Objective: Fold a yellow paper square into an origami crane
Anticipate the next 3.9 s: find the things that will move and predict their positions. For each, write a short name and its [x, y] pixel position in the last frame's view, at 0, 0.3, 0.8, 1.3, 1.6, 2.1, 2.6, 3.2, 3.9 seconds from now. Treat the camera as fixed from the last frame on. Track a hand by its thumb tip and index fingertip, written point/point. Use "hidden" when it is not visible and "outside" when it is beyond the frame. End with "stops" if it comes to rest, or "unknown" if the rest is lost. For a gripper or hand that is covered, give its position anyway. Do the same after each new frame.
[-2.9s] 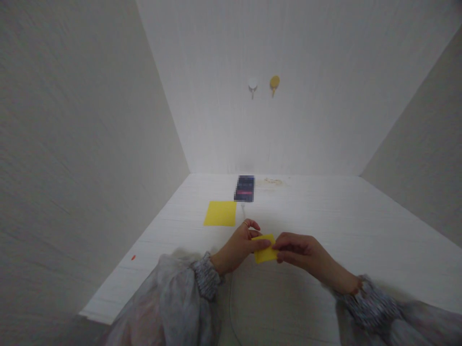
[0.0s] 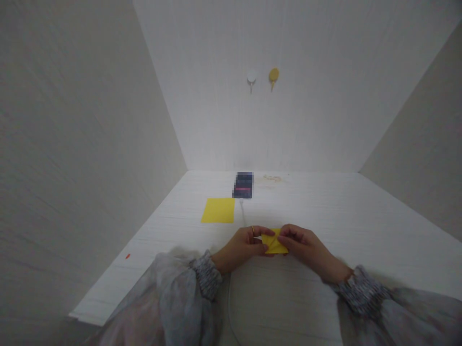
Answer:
left hand: [273, 250]/[276, 235] [274, 247]/[275, 235] [275, 252]/[274, 235] [274, 251]/[275, 234] [275, 244]/[269, 233] [275, 244]/[263, 232] [272, 240]/[260, 230] [271, 235]/[260, 231] [271, 234]/[260, 230]
right hand: [278, 236]/[281, 242] [277, 236]/[281, 242] [277, 236]/[281, 240] [276, 235]/[281, 240] [275, 234]/[281, 240] [275, 234]/[282, 237] [281, 227]/[280, 228] [274, 237]/[278, 239] [274, 234]/[276, 235]

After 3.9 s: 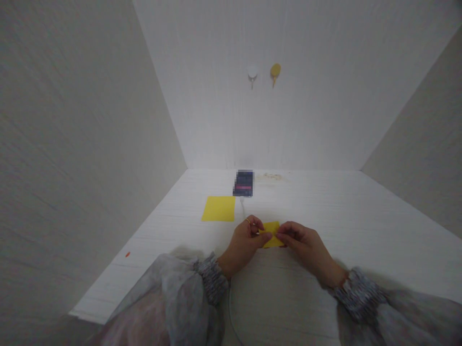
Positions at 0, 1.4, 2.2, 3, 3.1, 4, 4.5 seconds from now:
folded yellow paper: [271, 235] [275, 239] [278, 237] [277, 241] [278, 242] [282, 252] [275, 235]
left hand: [273, 234]/[262, 230] [278, 248]/[267, 233] [279, 251]/[268, 232] [277, 255]/[269, 236] [277, 256]/[269, 236] [282, 262]/[269, 234] [272, 231]/[260, 220]
right hand: [276, 234]/[278, 235] [279, 234]/[286, 236] [281, 231]/[288, 231] [281, 234]/[276, 227] [282, 230]/[276, 229] [275, 240]/[277, 245] [279, 235]/[277, 233]

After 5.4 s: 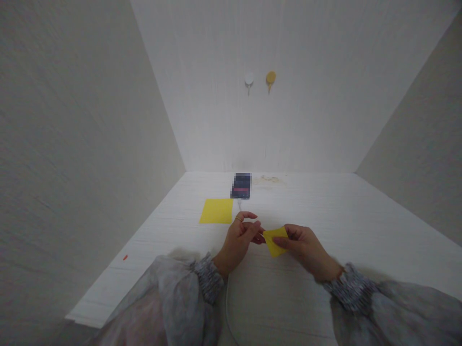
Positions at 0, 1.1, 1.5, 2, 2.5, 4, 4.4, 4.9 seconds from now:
folded yellow paper: [276, 240] [277, 242] [272, 232] [275, 234] [275, 231] [273, 244] [271, 235] [271, 231]
left hand: [259, 221]/[255, 218] [270, 244]/[269, 249] [266, 238]/[265, 241] [271, 240]/[267, 241] [270, 237]/[268, 237] [269, 239]/[268, 229] [267, 238]/[259, 223] [269, 242]/[259, 225]
right hand: [275, 238]/[275, 239] [278, 240]/[277, 223] [279, 238]/[281, 226] [277, 235]/[284, 237] [277, 233]/[285, 236] [284, 244]/[272, 243] [279, 247]/[273, 245] [279, 235]/[277, 237]

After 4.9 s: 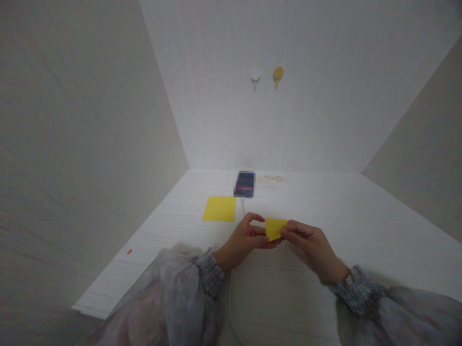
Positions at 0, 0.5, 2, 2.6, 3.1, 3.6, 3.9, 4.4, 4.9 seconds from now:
right hand: [283, 233]/[280, 235] [285, 229]/[284, 235] [279, 231]/[282, 231] [278, 230]/[283, 233] [278, 230]/[285, 232] [280, 230]/[288, 231] [282, 231]/[292, 231] [289, 226]/[296, 227] [285, 227]/[292, 228]

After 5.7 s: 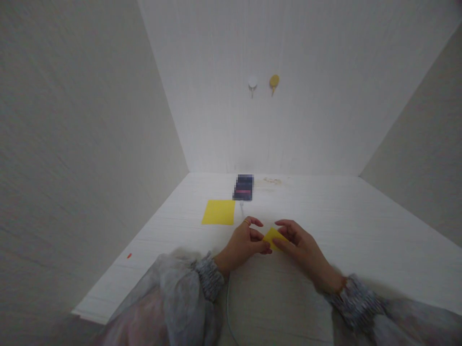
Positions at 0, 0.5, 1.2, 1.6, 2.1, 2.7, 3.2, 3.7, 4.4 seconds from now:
left hand: [271, 247]/[261, 229] [269, 235]/[262, 225] [267, 231]/[264, 229] [267, 231]/[266, 227] [264, 225]/[265, 229] [265, 226]/[269, 230] [263, 224]/[267, 230] stops
right hand: [275, 240]/[275, 226] [276, 236]/[280, 242] [272, 239]/[273, 244] [273, 240]/[273, 244] [272, 240]/[269, 231] [276, 243]/[265, 233] [275, 247]/[263, 233] stops

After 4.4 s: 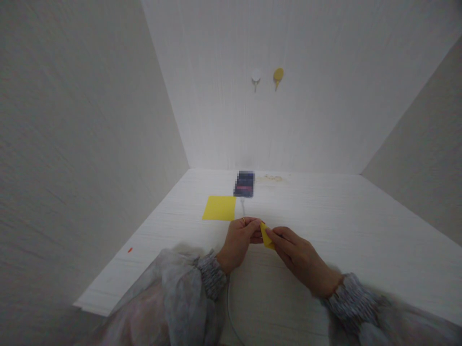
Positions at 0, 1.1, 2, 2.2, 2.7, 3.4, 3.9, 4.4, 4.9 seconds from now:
right hand: [277, 245]/[262, 232] [272, 228]/[267, 229] [271, 230]/[268, 233] [271, 231]/[268, 235] [270, 233]/[269, 235] [268, 233]/[267, 236] [267, 237]/[266, 240] [266, 240]/[268, 248] [267, 243]/[266, 247]

